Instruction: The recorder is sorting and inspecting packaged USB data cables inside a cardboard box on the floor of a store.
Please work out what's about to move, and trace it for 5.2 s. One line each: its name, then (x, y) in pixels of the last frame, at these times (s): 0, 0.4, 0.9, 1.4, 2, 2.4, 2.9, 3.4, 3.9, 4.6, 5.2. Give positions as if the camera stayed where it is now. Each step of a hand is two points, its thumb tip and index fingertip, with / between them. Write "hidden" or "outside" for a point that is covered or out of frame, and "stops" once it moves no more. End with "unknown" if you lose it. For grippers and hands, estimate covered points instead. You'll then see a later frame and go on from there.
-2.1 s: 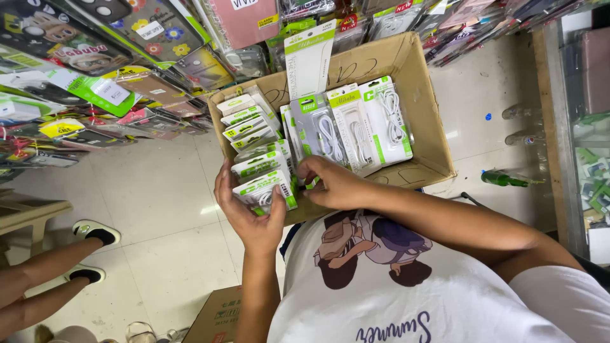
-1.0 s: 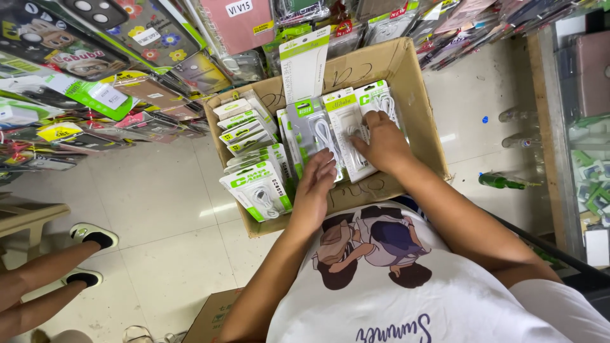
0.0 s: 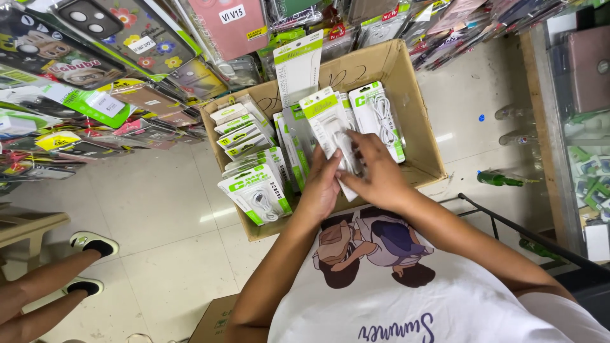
white Alibaba cable pack: (334, 143) (331, 144) (343, 151) (343, 153) (366, 155) (363, 159) (354, 161) (341, 154) (320, 150) (370, 128) (386, 117)
left hand: (334, 153)/(336, 131) (320, 151)/(323, 133) (327, 155)/(335, 142) (329, 156)/(338, 143) (347, 161)/(355, 148) (349, 162)/(354, 147) (344, 161)/(348, 144) (312, 150)/(332, 138) (321, 152)/(315, 137) (369, 142)/(360, 130) (382, 135)/(367, 118)
right hand: (342, 173)/(351, 131) (348, 195)/(351, 127) (344, 189)/(375, 117) (340, 186)/(366, 117) (379, 119)/(410, 58) (376, 93)/(372, 83) (404, 67)/(413, 53) (357, 179)/(354, 185) (356, 178)/(348, 174) (382, 141)/(390, 111) (390, 145)/(400, 116)

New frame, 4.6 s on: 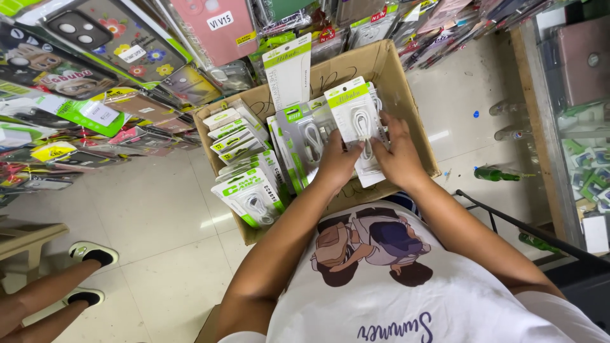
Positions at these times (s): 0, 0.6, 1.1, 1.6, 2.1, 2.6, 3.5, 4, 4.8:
white Alibaba cable pack: (361, 131) (380, 116) (376, 109) (372, 115) (366, 120) stops
yellow-green and white cable pack: (327, 124) (327, 124) (327, 124) (327, 124) (327, 124) (333, 135) (381, 101) (339, 126) (320, 154)
left hand: (362, 144)/(353, 132) (375, 136)/(360, 119) (373, 147)/(351, 124) (363, 167)/(358, 132) (329, 175)/(336, 152) (323, 175)/(323, 152) (332, 176)/(326, 147) (348, 155)/(346, 142) (281, 130)/(333, 117)
right hand: (374, 143)/(381, 112) (382, 146)/(392, 117) (381, 147)/(381, 128) (375, 144)/(379, 123) (343, 147)/(344, 120) (333, 145)/(345, 108) (395, 96)/(390, 102) (362, 126)/(356, 124) (349, 203)/(342, 144)

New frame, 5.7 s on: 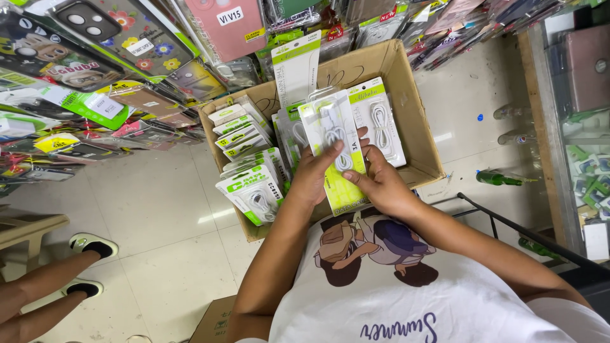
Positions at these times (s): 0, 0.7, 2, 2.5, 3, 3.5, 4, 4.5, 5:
empty white backing card with green header: (296, 69) (296, 69) (296, 69) (296, 69) (296, 69) (296, 69) (324, 68) stops
left hand: (337, 140)/(351, 126) (345, 146)/(350, 130) (338, 138)/(362, 135) (309, 132)/(337, 133) (339, 153)/(343, 151) (333, 152)/(329, 140) (329, 149)/(322, 138) (319, 144)/(315, 134) (330, 139)/(320, 127)
right hand: (346, 174)/(348, 157) (360, 158)/(363, 148) (376, 62)/(370, 45) (353, 185)/(354, 188) (357, 179)/(346, 180) (316, 109)/(312, 98) (315, 106)/(316, 103) (348, 166)/(351, 164) (349, 166)/(350, 159)

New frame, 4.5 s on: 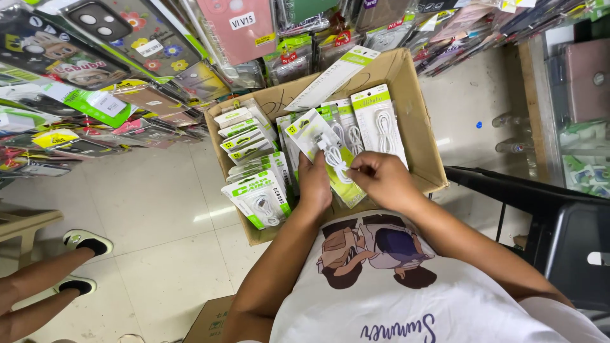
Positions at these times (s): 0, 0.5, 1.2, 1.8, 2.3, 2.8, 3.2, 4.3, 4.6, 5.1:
yellow-green and white cable pack: (327, 158) (327, 157) (344, 144) (396, 116) (399, 108) (397, 107) (399, 112) (385, 125) stops
silver and green cable pack: (330, 119) (330, 119) (330, 119) (330, 119) (330, 119) (330, 119) (330, 119) (335, 142) stops
left hand: (321, 151)/(318, 140) (333, 147)/(323, 134) (327, 149)/(330, 132) (387, 141)/(380, 137) (389, 134)/(374, 128) (384, 142)/(385, 138) (359, 152)/(349, 139) (328, 162)/(321, 153) (326, 164)/(318, 153) (330, 165)/(321, 155)
right hand: (350, 175)/(353, 172) (351, 174)/(352, 168) (345, 170)/(363, 148) (382, 156)/(401, 133) (386, 152)/(401, 123) (384, 157)/(393, 127) (375, 155)/(384, 128) (331, 158)/(342, 114) (329, 158)/(339, 111) (331, 160)/(336, 103)

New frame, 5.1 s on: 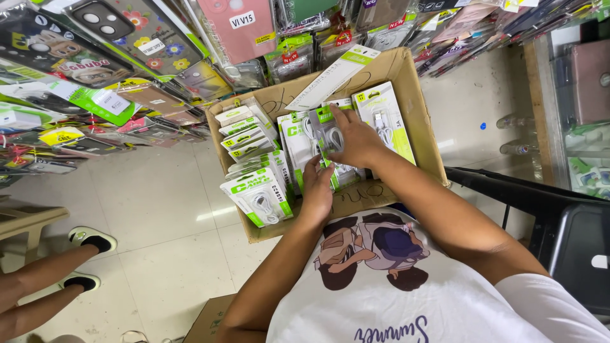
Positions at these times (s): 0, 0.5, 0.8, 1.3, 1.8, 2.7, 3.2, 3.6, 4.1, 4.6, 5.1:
silver and green cable pack: (331, 145) (327, 147) (323, 149) (319, 150) (330, 150) (341, 135) (338, 133) (340, 132) (341, 137) (359, 156) (373, 163)
left hand: (330, 166)/(321, 156) (325, 162)/(319, 153) (318, 162)/(315, 155) (305, 161)/(311, 155) (335, 162)/(326, 146) (355, 181)/(341, 143) (350, 180)/(337, 141) (358, 181)/(341, 149) (355, 180)/(339, 150) (363, 191)/(351, 158) (373, 205)/(365, 174)
right hand: (331, 161)/(335, 103) (329, 168)/(323, 118) (326, 172)/(324, 124) (328, 167)/(327, 138) (347, 155)/(336, 133) (378, 158)/(378, 106) (389, 142)/(390, 123) (360, 164)/(380, 146) (355, 166)/(371, 138) (373, 135)/(390, 88) (400, 97)/(409, 58)

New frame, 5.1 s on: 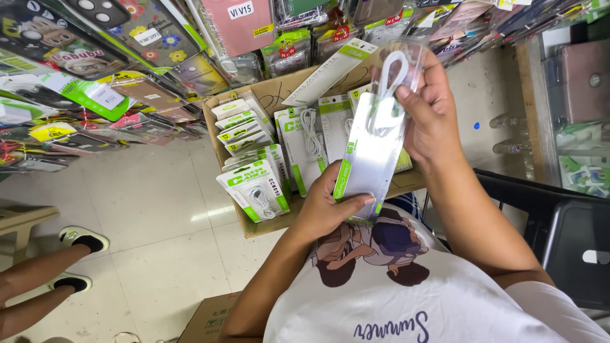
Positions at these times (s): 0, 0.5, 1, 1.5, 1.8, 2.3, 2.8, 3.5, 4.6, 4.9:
silver and green cable pack: (371, 157) (375, 161) (373, 160) (373, 163) (369, 166) (367, 165) (370, 163) (364, 163) (355, 157) (351, 158)
left hand: (370, 200)/(362, 168) (374, 205)/(367, 173) (374, 204)/(366, 170) (368, 203)/(365, 153) (357, 184)/(366, 150) (334, 169)/(380, 164) (334, 169)/(379, 166) (329, 169)/(373, 164) (325, 162)/(359, 146) (322, 164)/(356, 150)
right hand: (399, 90)/(408, 51) (406, 87)/(426, 41) (401, 89)/(422, 49) (398, 94)/(415, 53) (392, 102)/(405, 59) (387, 113)/(407, 61) (413, 94)/(402, 62) (391, 91)/(393, 42) (374, 120)/(366, 88) (356, 125)/(359, 93)

